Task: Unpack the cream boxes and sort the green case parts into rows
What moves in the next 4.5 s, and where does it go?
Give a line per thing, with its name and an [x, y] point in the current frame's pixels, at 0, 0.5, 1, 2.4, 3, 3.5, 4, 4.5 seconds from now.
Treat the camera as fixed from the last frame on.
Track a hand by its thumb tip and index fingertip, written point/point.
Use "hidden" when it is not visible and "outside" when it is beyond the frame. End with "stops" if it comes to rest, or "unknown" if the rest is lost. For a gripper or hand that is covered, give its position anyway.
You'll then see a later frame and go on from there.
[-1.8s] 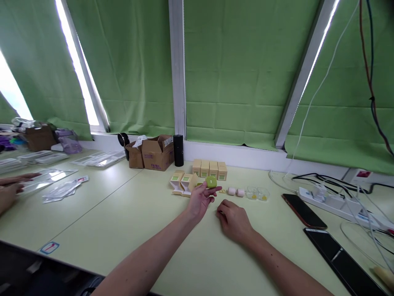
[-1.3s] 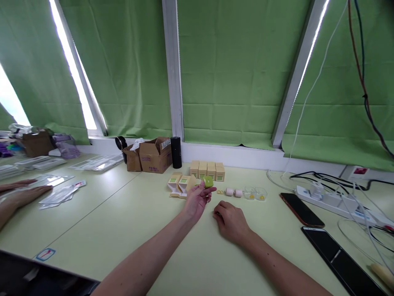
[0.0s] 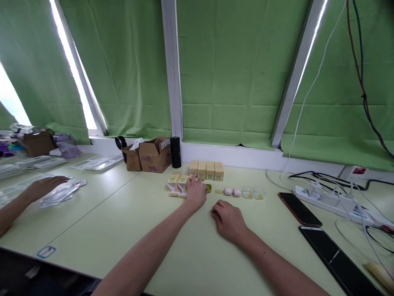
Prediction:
cream box with green label: [219, 173] [219, 173] [219, 173] [219, 173] [218, 173] [218, 175] [219, 191] [217, 207]
left hand: [206, 191]/[209, 194] [207, 192]/[210, 192] [199, 193]/[204, 183] [213, 218]/[216, 212] [211, 217]/[213, 214] [210, 214]/[212, 213] [203, 197]/[207, 195] [205, 204]/[211, 200]
right hand: [216, 214]/[214, 216] [217, 214]/[214, 215] [217, 214]/[214, 215] [227, 184]/[222, 179] [223, 176]/[220, 169] [224, 176]/[221, 171] [222, 193]/[224, 179] [223, 220]/[223, 195]

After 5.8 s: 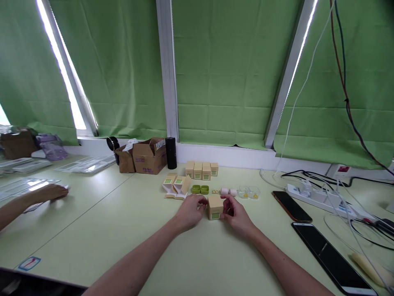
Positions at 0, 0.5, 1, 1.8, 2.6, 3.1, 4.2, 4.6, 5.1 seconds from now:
left hand: [203, 207]/[208, 206] [204, 206]/[206, 208] [203, 207]/[206, 209] [205, 210]/[207, 199] [212, 212]/[209, 197] [213, 208]/[210, 194] [213, 206]/[215, 203] [216, 209]/[215, 206] [214, 213]/[215, 206]
right hand: [221, 216]/[220, 200] [223, 209]/[222, 199] [224, 208]/[222, 199] [226, 207]/[222, 197] [223, 205]/[221, 196] [217, 202]/[218, 189] [222, 212]/[220, 192] [222, 213]/[221, 192] [226, 210]/[225, 192]

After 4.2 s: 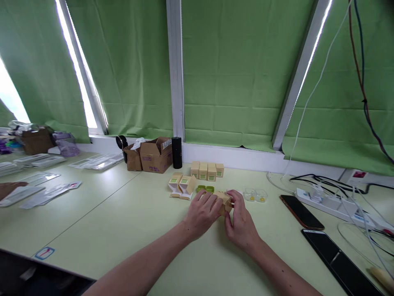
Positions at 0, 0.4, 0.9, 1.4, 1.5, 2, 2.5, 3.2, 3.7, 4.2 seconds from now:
left hand: [219, 207]/[222, 204] [222, 210]/[222, 207] [220, 214]/[221, 207] [220, 214]/[218, 196] [221, 214]/[219, 197] [220, 214]/[220, 199] [220, 213]/[219, 192] [219, 212]/[218, 192] [222, 216]/[221, 195] [222, 211]/[226, 196]
right hand: [228, 213]/[227, 193] [228, 214]/[228, 194] [233, 212]/[232, 194] [236, 200]/[241, 188] [237, 200]/[240, 188] [244, 207]/[230, 195] [237, 205]/[227, 197] [233, 209]/[224, 202] [231, 206]/[229, 206] [230, 204]/[231, 208]

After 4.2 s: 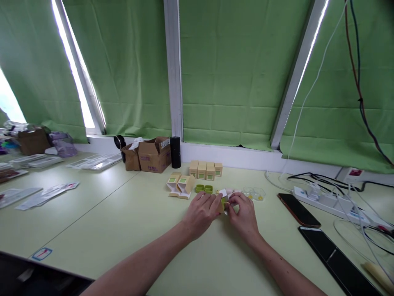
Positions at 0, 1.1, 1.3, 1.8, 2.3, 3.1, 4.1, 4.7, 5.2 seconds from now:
cream box with green label: [220, 203] [207, 183] [206, 186] [208, 187] [219, 199] [223, 194] [221, 194] stops
clear case with green lid: [224, 205] [233, 199] [229, 205] [228, 208] stops
left hand: [220, 210]/[224, 195] [206, 191]/[199, 173] [204, 186]/[199, 175] [201, 184]/[206, 185] [211, 192]/[216, 190] [219, 204]/[220, 188] stops
right hand: [228, 203]/[229, 207] [238, 191]/[238, 195] [231, 196]/[232, 199] [230, 198]/[229, 196] [225, 201]/[224, 198] [230, 195]/[228, 194] [227, 198]/[228, 195] stops

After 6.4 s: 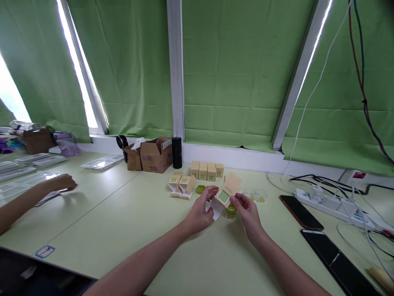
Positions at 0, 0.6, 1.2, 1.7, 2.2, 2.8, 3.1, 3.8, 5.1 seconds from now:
cream box with green label: [225, 195] [225, 195] [226, 196] [226, 200] [227, 199] [221, 191] [222, 205] [205, 178] [181, 207]
left hand: [216, 212]/[219, 190] [216, 205]/[219, 192] [224, 207]/[219, 189] [218, 208]/[219, 190] [222, 207]/[223, 197] [213, 196]/[209, 195] [211, 204]/[212, 204] [198, 183]/[196, 184] [177, 188]/[178, 187]
right hand: [231, 197]/[229, 196] [232, 196]/[231, 195] [230, 197]/[227, 198] [230, 195]/[227, 197] [229, 196]/[229, 197] [237, 196]/[235, 195] [241, 193]/[239, 194] [240, 194]/[238, 196] [238, 196]/[236, 196]

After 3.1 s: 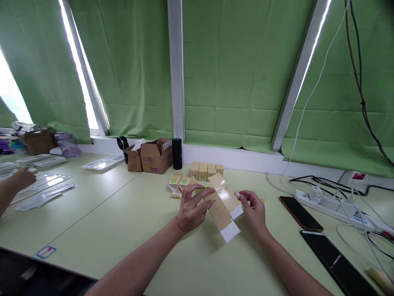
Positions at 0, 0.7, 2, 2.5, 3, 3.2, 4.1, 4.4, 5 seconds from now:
cream box with green label: [222, 206] [205, 179] [181, 208] stops
clear case with green lid: [231, 212] [231, 212] [231, 212] [232, 209] [225, 202] [225, 201] [232, 199] [233, 199] [230, 199]
left hand: [211, 205]/[212, 205] [199, 184]/[197, 185] [178, 188]/[178, 188] [231, 219]/[231, 205] [223, 206]/[221, 196] [224, 203]/[220, 195] [226, 201]/[224, 193] [212, 191]/[214, 203] [214, 191]/[215, 200]
right hand: [241, 194]/[239, 195] [240, 195]/[238, 197] [238, 197]/[236, 197] [237, 202]/[234, 199] [234, 197]/[231, 198] [233, 197]/[229, 197] [237, 195]/[231, 198] [240, 193]/[232, 197] [235, 197]/[230, 195]

